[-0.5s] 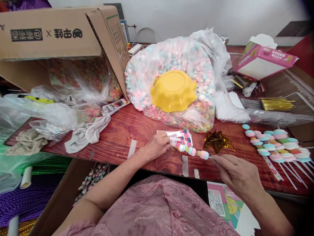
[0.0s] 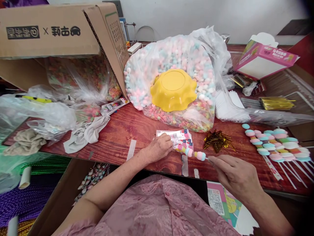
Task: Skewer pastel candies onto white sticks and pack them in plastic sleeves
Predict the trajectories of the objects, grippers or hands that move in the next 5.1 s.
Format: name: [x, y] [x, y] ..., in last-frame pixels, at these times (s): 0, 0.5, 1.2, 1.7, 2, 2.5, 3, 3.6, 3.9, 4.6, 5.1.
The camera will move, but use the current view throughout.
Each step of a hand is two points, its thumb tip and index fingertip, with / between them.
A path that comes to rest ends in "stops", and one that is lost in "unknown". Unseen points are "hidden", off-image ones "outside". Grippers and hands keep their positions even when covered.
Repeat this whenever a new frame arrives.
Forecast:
pastel candy skewer: [190, 153] [187, 151] [185, 154] [182, 161] [185, 157] [181, 162] [177, 154] [179, 161] [180, 167] [178, 167] [164, 178]
printed clear plastic sleeve: [174, 148] [175, 148] [172, 155] [181, 160] [183, 157] [180, 162] [177, 156] [177, 166] [180, 171] [169, 176] [161, 179]
left hand: [173, 147]/[169, 150] [178, 151]/[177, 145] [177, 164]/[171, 155] [187, 172]/[183, 164] [194, 170]/[191, 163] [190, 151]/[182, 154] [183, 141]/[181, 144] [184, 152]/[181, 161] [189, 154]/[186, 160] [180, 171]/[175, 177] [185, 174]/[176, 177]
right hand: [216, 162]/[208, 160] [213, 161]/[204, 160] [214, 158]/[204, 158] [192, 164]/[190, 167] [199, 155]/[194, 155] [189, 151]/[183, 150] [180, 154]/[178, 152] [185, 150]/[183, 152] [188, 149]/[184, 148] [184, 166]/[185, 172] [187, 173]/[181, 173]

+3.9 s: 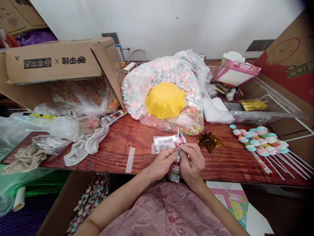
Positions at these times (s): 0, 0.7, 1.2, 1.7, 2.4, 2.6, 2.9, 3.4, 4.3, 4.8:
pastel candy skewer: [176, 167] [175, 169] [162, 180] [177, 167] [174, 166] [177, 165] [174, 168] [174, 166] [166, 172] [166, 173]
printed clear plastic sleeve: [175, 170] [166, 177] [160, 181] [165, 176] [173, 168] [176, 167] [172, 171] [173, 169] [164, 174] [165, 174]
gold twist tie: hidden hidden hidden hidden [215, 144] [195, 154] [183, 159] [180, 161] [174, 157] [175, 158]
left hand: [181, 153]/[181, 160] [176, 172]/[172, 178] [180, 173]/[173, 178] [175, 168]/[174, 175] [186, 156]/[182, 158] [189, 155]/[188, 156] [181, 161]/[182, 163] [178, 162]/[179, 165] [177, 160]/[177, 161] [174, 162]/[176, 163]
right hand: [181, 150]/[177, 149] [180, 167]/[182, 174] [183, 173]/[178, 174] [201, 154]/[199, 155] [221, 144]/[218, 144] [197, 153]/[196, 160] [182, 161]/[182, 167] [180, 164]/[180, 169] [173, 158]/[175, 145] [175, 159]/[175, 154]

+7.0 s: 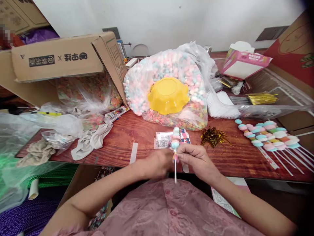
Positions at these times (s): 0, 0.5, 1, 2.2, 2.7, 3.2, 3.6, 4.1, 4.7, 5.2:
pastel candy skewer: [176, 142] [144, 159] hidden hidden hidden hidden hidden hidden hidden hidden
printed clear plastic sleeve: [176, 140] [144, 159] hidden hidden hidden hidden hidden hidden hidden hidden
pastel candy skewer: hidden hidden hidden [233, 142] [198, 148] [194, 147] [190, 153] [187, 153] [182, 156] [180, 155]
printed clear plastic sleeve: hidden hidden [170, 142] [171, 141] [170, 146] [170, 146] [171, 148] [170, 151] [165, 152] [164, 156]
right hand: [175, 156]/[178, 162] [151, 157]/[150, 162] [250, 141]/[251, 141] [252, 154]/[250, 152] [218, 157]/[215, 156] [213, 154]/[211, 154] [210, 158]/[209, 158] [209, 156]/[204, 156] [204, 158]/[200, 159] [204, 157]/[196, 156]

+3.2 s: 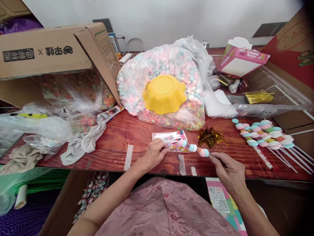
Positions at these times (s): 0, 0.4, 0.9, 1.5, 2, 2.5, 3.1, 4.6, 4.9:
pastel candy skewer: [192, 148] [188, 154] [185, 156] [179, 159] [178, 159] [175, 161] [177, 166] [176, 160] [181, 165]
printed clear plastic sleeve: [167, 147] [168, 149] [167, 152] [162, 154] [161, 157] [160, 159] [171, 166] [166, 161] [169, 168]
left hand: [170, 149]/[167, 152] [171, 151]/[168, 155] [168, 155]/[168, 160] [170, 157]/[169, 154] [170, 163]/[168, 157] [176, 166]/[171, 163] [181, 177]/[185, 158] [170, 171]/[169, 165] [180, 197]/[177, 179]
right hand: [211, 157]/[209, 157] [208, 160]/[207, 160] [207, 158]/[202, 158] [202, 161]/[198, 163] [202, 162]/[194, 160] [196, 164]/[190, 164] [195, 164]/[188, 166] [197, 159]/[191, 159] [202, 161]/[195, 162]

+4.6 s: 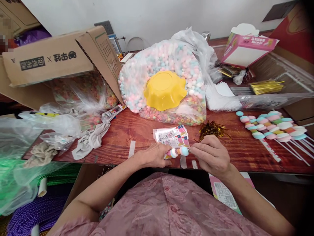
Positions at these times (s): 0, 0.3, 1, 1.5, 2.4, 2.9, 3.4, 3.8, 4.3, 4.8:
pastel candy skewer: [174, 153] [178, 157] [178, 158] [178, 141] [172, 128] [161, 132] [157, 128] [159, 128] [152, 133] [156, 128]
printed clear plastic sleeve: [167, 156] [170, 162] [172, 160] [155, 117] [156, 110] [142, 110] [133, 110] [134, 112] [139, 114] [141, 111]
left hand: [170, 164]/[170, 158] [178, 187]/[176, 171] [170, 162]/[178, 153] [177, 127]/[189, 125] [170, 105]/[167, 114] [156, 107]/[155, 120] [140, 102]/[148, 115] [141, 107]/[150, 117] [140, 107]/[149, 118] [144, 110]/[153, 120]
right hand: [195, 151]/[188, 151] [199, 152]/[191, 154] [197, 160]/[195, 163] [188, 152]/[182, 149] [184, 140]/[180, 134] [171, 142]/[168, 139] [168, 140]/[165, 143] [175, 139]/[170, 136] [168, 148]/[161, 143] [168, 139]/[168, 143]

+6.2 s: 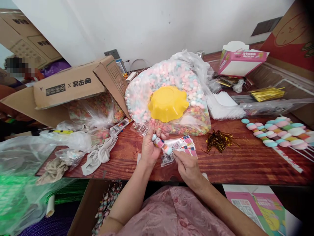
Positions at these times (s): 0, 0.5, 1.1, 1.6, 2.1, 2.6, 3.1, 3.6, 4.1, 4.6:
pastel candy skewer: [161, 144] [162, 141] [164, 138] [164, 135] [175, 165] [182, 157] [179, 157] [187, 166] [175, 152] [178, 147]
printed clear plastic sleeve: [147, 133] [154, 135] [161, 132] [162, 129] [175, 165] [182, 157] [181, 156] [187, 166] [177, 149] [178, 144]
left hand: [153, 125]/[156, 134] [166, 135]/[165, 141] [175, 139]/[178, 150] [176, 143]/[182, 150] [184, 180]/[176, 185] [175, 164]/[176, 166] [180, 161]/[175, 166] [183, 174]/[183, 179] [172, 162]/[169, 167] [178, 160]/[173, 164]
right hand: [174, 157]/[169, 156] [167, 148]/[167, 157] [171, 154]/[171, 162] [173, 154]/[169, 159] [182, 167]/[174, 165] [182, 164]/[182, 162] [184, 158]/[175, 148] [187, 167]/[189, 169] [232, 146]/[228, 146] [238, 149]/[235, 153]

